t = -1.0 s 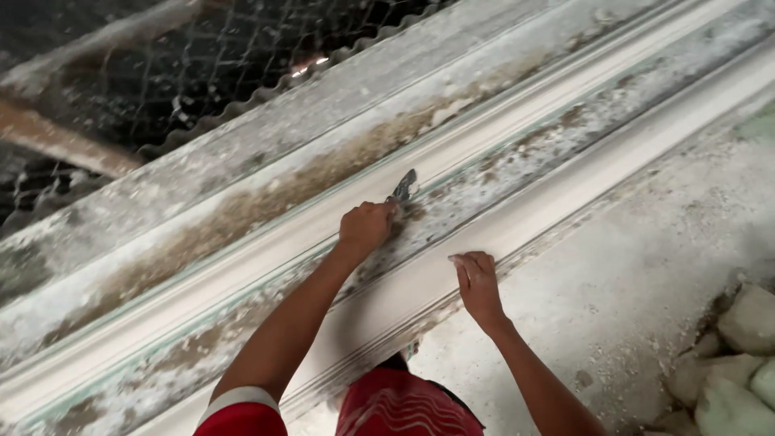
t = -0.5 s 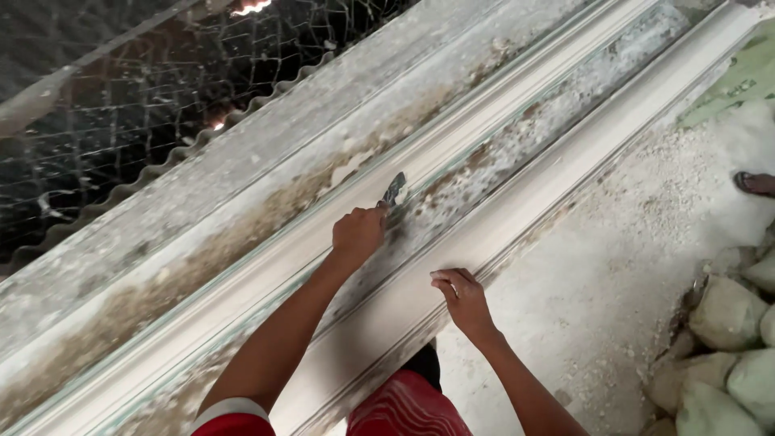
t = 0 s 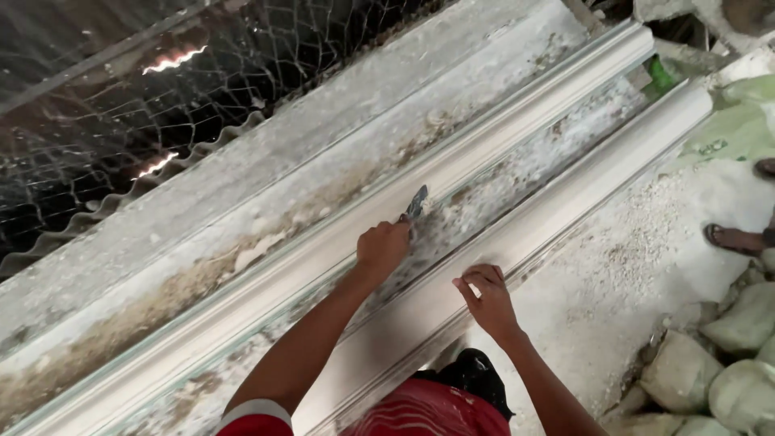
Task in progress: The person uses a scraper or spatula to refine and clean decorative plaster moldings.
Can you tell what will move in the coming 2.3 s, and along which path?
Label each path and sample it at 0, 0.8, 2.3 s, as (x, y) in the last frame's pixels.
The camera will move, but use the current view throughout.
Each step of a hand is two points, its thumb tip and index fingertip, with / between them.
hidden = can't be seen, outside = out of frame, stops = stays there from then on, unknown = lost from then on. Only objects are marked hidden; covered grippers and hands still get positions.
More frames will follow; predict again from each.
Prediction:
metal scraper: (415, 203) (496, 159) (636, 64)
left hand: (405, 232)/(403, 232) (489, 186)/(486, 185) (634, 93)/(634, 88)
right hand: (457, 282)/(463, 281) (562, 185)/(558, 166) (653, 104)/(647, 92)

